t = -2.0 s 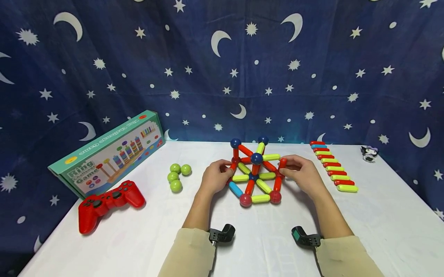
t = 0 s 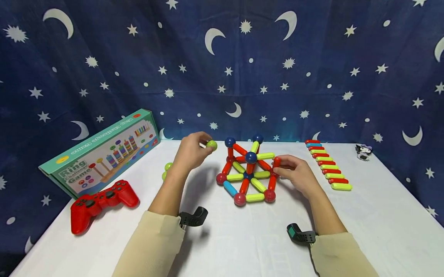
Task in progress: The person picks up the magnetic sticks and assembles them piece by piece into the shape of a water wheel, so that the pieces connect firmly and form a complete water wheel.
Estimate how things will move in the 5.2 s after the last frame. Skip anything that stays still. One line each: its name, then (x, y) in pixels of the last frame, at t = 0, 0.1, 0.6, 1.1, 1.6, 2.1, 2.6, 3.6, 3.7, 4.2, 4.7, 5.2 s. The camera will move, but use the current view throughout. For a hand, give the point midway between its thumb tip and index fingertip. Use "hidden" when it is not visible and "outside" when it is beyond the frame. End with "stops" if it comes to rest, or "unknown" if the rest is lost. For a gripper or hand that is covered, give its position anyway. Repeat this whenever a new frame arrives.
magnetic stick-and-ball wheel: (248, 173) (248, 173) (248, 173) (248, 173) (248, 173) (248, 173) (250, 172) (250, 170) (250, 170) (252, 167) stops
red magnetic stick: (276, 163) (276, 164) (276, 163) (277, 163) (277, 164) (277, 164) (277, 164) (271, 156) (270, 155) (269, 149) stops
green magnetic ball: (212, 145) (223, 141) (273, 141) (284, 149) (281, 153) (280, 154) (280, 154) (274, 145) (273, 145) (271, 140) stops
left hand: (215, 146) (226, 141) (276, 141) (288, 149) (285, 154) (277, 146) (224, 147) (229, 157) (229, 157) (230, 159) (230, 163) (230, 163)
right hand: (277, 165) (277, 165) (276, 164) (277, 165) (277, 165) (276, 165) (277, 169) (274, 172) (274, 173) (278, 171) (294, 167) (347, 186)

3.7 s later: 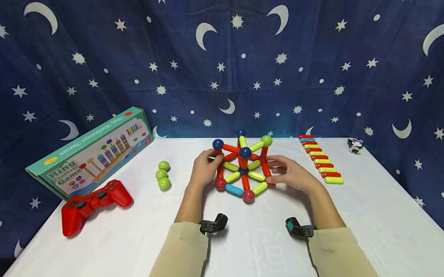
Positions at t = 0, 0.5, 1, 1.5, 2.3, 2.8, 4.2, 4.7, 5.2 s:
red magnetic stick: (264, 152) (263, 145) stops
yellow-green magnetic stick: (334, 180) (334, 180) (334, 180) (334, 180) (337, 184) (310, 177) (266, 150) stops
right hand: (268, 169) (272, 167) (288, 163) (339, 181) (339, 189) (309, 180) (297, 155) (332, 176) (334, 178)

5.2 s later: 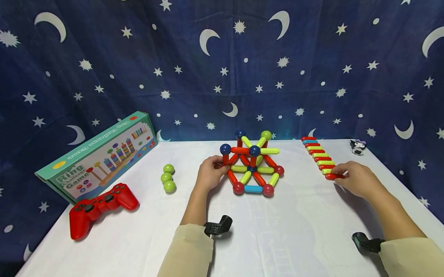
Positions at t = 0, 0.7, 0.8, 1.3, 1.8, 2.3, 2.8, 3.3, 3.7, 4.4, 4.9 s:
red magnetic stick: (334, 176) (326, 180) (320, 172) (291, 155) (281, 157) stops
green magnetic ball: (169, 169) (169, 169) (169, 169) (169, 169) (169, 169) (169, 169) (169, 169) (169, 169) (169, 169) (188, 142) (234, 134)
left hand: (229, 165) (229, 165) (229, 165) (230, 164) (230, 165) (229, 164) (226, 163) (184, 151) (170, 164) (190, 139) (236, 131)
right hand: (338, 179) (328, 181) (321, 174) (291, 156) (280, 156) (280, 159) stops

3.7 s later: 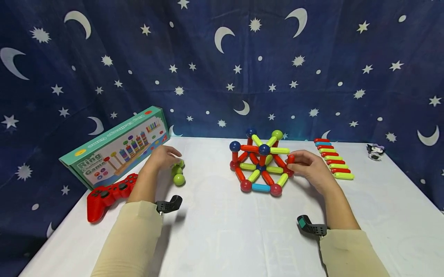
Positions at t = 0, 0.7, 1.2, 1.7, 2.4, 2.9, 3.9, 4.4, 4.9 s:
red magnetic stick: (275, 144) (275, 144) (275, 144) hidden hidden hidden (276, 144) (287, 157) (285, 160)
green magnetic ball: (277, 135) (277, 135) (277, 135) (277, 135) (277, 135) (277, 135) (278, 136) (289, 147) (288, 150)
yellow-green magnetic stick: (280, 151) (280, 151) (280, 151) (280, 151) hidden hidden (279, 152) (272, 158) (269, 160)
red magnetic stick: (291, 160) (290, 160) (291, 160) (290, 160) hidden hidden (292, 163) (281, 179) (278, 182)
green magnetic ball: (180, 163) (199, 138) (244, 132) (293, 141) (299, 152) (296, 153) (295, 154) (285, 168) (280, 171)
left hand: (181, 158) (200, 135) (246, 129) (298, 140) (307, 154) (301, 151) (234, 145) (241, 149) (229, 168)
right hand: (290, 160) (291, 161) (291, 161) (291, 161) (293, 160) (291, 162) (290, 165) (287, 179) (290, 164)

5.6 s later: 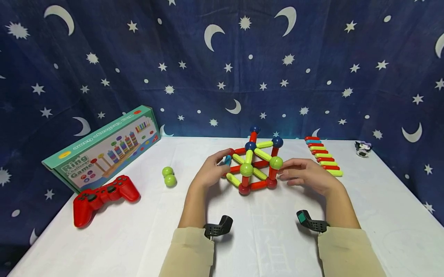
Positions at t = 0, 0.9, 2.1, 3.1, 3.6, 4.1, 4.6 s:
magnetic stick-and-ball wheel: (253, 161) (250, 161) (245, 169) (245, 168) (246, 168) (249, 160) (251, 155)
red magnetic stick: (273, 174) (263, 177) (230, 181) (230, 180) (230, 180) (232, 181) hidden
green magnetic ball: (276, 163) (265, 166) (231, 170) (231, 169) (232, 170) (234, 174) (236, 183)
yellow-green magnetic stick: (249, 157) (240, 152) (232, 150) (232, 149) (232, 148) (235, 147) (237, 155)
red magnetic stick: (245, 181) (231, 172) (217, 160) (217, 159) (217, 158) (218, 155) hidden
green magnetic ball: (246, 170) (231, 162) (216, 149) (217, 148) (217, 147) (218, 146) (222, 155)
left hand: (234, 161) (236, 165) (213, 148) (216, 147) (217, 146) (220, 142) (225, 136)
right hand: (283, 170) (278, 164) (284, 152) (277, 147) (275, 147) (278, 141) (279, 139)

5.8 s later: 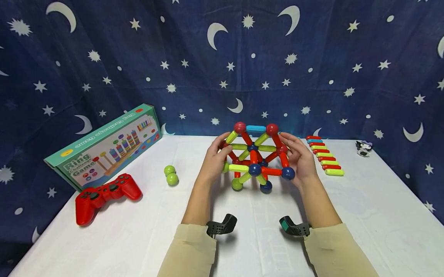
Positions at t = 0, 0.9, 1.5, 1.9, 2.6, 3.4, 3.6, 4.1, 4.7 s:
yellow-green magnetic stick: (334, 172) (334, 172) (334, 172) (334, 172) (306, 177) (277, 182) stops
right hand: (285, 136) (286, 136) (295, 135) (327, 152) unknown

